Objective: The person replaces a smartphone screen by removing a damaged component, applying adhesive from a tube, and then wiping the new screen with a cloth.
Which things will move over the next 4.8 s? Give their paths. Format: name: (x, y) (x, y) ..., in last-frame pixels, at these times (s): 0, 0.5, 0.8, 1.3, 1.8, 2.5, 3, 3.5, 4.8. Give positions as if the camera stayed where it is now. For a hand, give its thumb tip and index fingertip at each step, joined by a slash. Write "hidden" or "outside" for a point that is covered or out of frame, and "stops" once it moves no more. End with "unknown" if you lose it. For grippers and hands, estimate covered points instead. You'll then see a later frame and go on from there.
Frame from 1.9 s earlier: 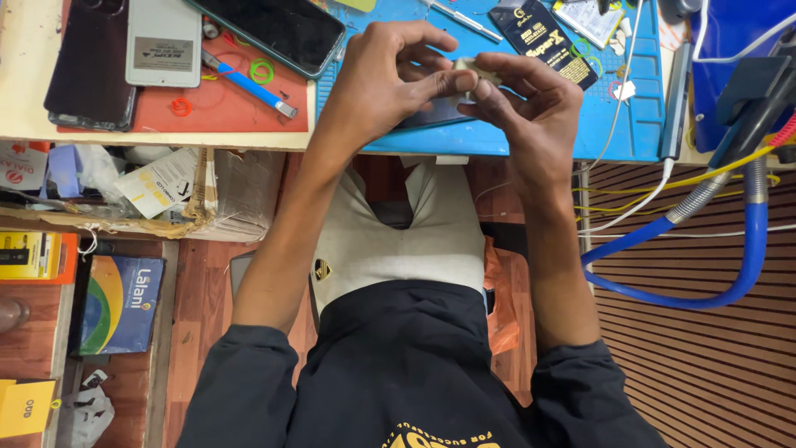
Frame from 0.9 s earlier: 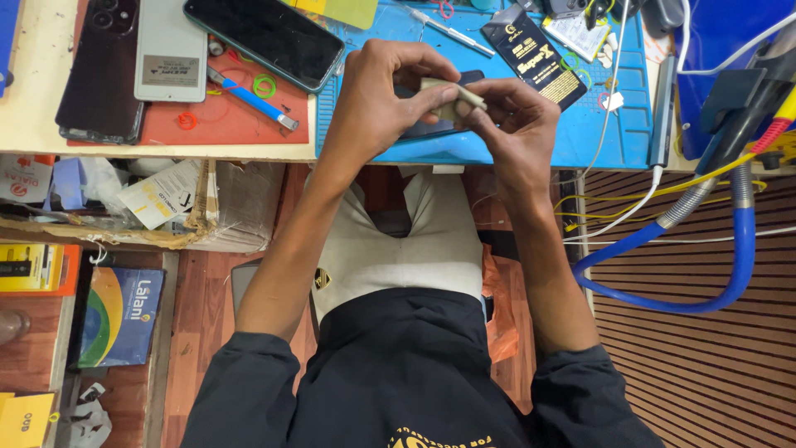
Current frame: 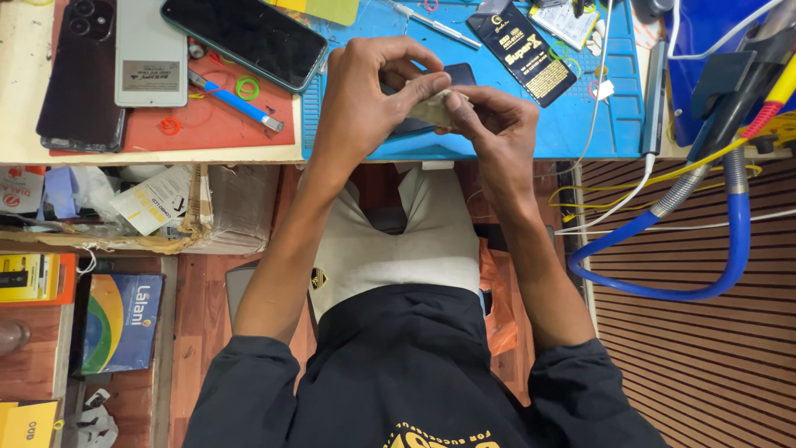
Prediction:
small beige cloth: (434, 108) (432, 107) (431, 102) (430, 111) (456, 96) (429, 123) (385, 133) (390, 133) (444, 98)
left hand: (447, 84)/(437, 67) (443, 101)/(446, 65) (441, 95)/(448, 62) (435, 97)/(441, 66) (407, 114)/(393, 57) (364, 163)/(367, 78) (367, 162)/(370, 78) (371, 161)/(366, 78) (371, 155)/(360, 79)
right hand: (454, 98)/(443, 94) (450, 106)/(449, 90) (453, 105)/(453, 88) (443, 117)/(445, 109) (440, 97)/(453, 80) (419, 117)/(418, 108) (401, 124)/(391, 117) (398, 127)/(398, 119) (445, 93)/(447, 86)

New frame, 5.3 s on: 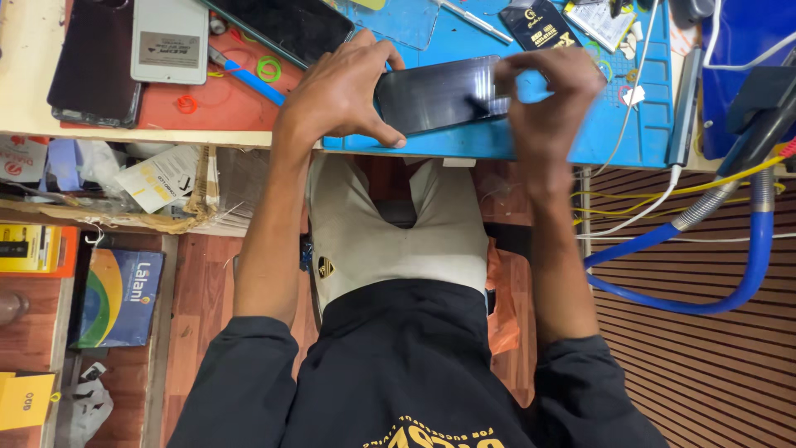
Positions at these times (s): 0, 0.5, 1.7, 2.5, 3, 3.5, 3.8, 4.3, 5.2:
small beige cloth: (502, 80) (511, 74) (398, 98) (529, 62) (514, 75) (505, 102) (476, 116) (467, 92) (382, 22)
teal squeeze bottle: hidden outside outside hidden hidden hidden hidden hidden (553, 13)
left hand: (397, 144)/(393, 65) (403, 146)/(399, 68) (404, 150)/(396, 75) (400, 145)/(395, 70) (394, 145)/(401, 52) (393, 143)/(401, 54) (388, 152)/(403, 57) (448, 111)/(431, 55) (386, 12)/outside
right hand: (492, 71)/(496, 66) (503, 68)/(504, 58) (407, 88)/(404, 80) (506, 52)/(513, 44) (491, 70)/(502, 62) (492, 94)/(500, 91) (475, 105)/(477, 100) (474, 73)/(484, 74) (546, 6)/outside

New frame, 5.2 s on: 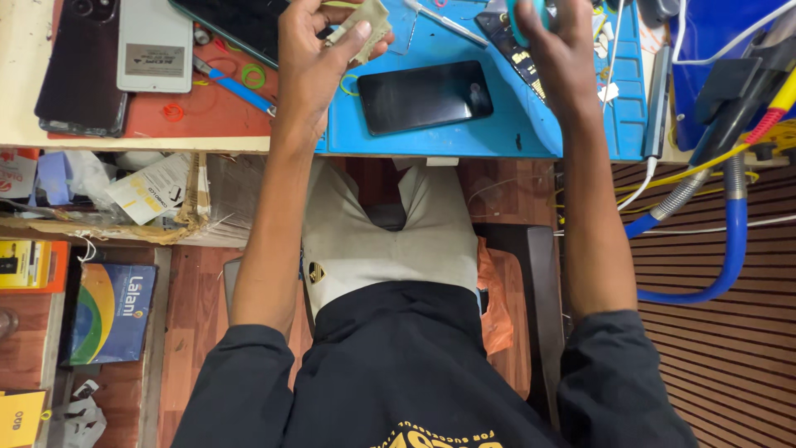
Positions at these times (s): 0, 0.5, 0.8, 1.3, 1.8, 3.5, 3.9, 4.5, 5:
small beige cloth: (364, 30) (363, 30) (361, 28) (371, 34) (367, 31) (393, 40) (402, 35) (422, 45) (424, 44)
teal squeeze bottle: (529, 17) (527, 64) (558, 49) (526, 50) (557, 51) hidden (461, 11) stops
left hand: (368, 20)/outside (379, 34)/(369, 7) (372, 31)/(370, 0) (360, 9)/(371, 6) (351, 3)/(366, 6) (382, 40)/(380, 5) (392, 39)/(389, 1) (415, 45)/(413, 17) (416, 24)/(406, 15)
right hand: (522, 11)/outside (506, 77)/(523, 48) (537, 61)/(544, 38) (499, 76)/(509, 47) (542, 77)/(551, 46) (454, 0)/outside outside (433, 48)/(438, 36) (437, 46)/(437, 28)

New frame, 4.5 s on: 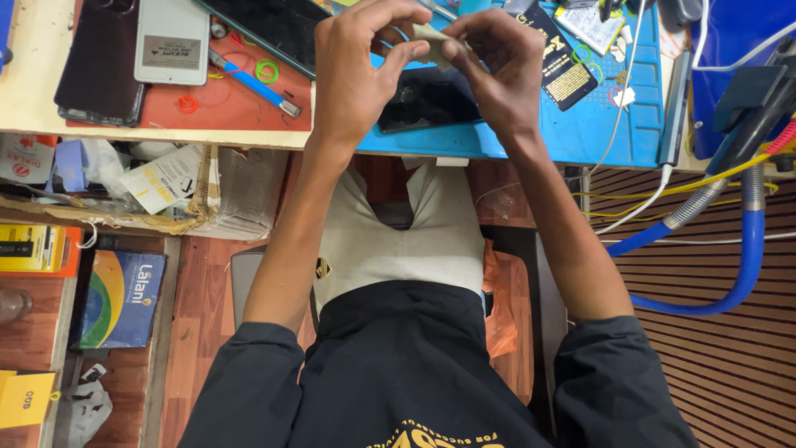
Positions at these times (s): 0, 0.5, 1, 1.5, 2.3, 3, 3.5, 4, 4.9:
small beige cloth: (433, 44) (434, 42) (434, 53) (498, 57) (497, 97) (385, 128) (384, 131) (383, 130) (499, 106)
left hand: (426, 43)/(424, 15) (428, 22)/(417, 12) (434, 31)/(430, 31) (391, 48)/(393, 21) (379, 144)/(386, 72) (377, 144)/(393, 69) (375, 142)/(396, 65) (379, 150)/(394, 63) (380, 146)/(385, 72)
right hand: (443, 46)/(449, 34) (448, 44)/(448, 27) (461, 54)/(453, 53) (490, 44)/(505, 32) (495, 89)/(486, 80) (400, 130)/(392, 125) (397, 129)/(389, 128) (393, 131)/(385, 122) (500, 97)/(511, 102)

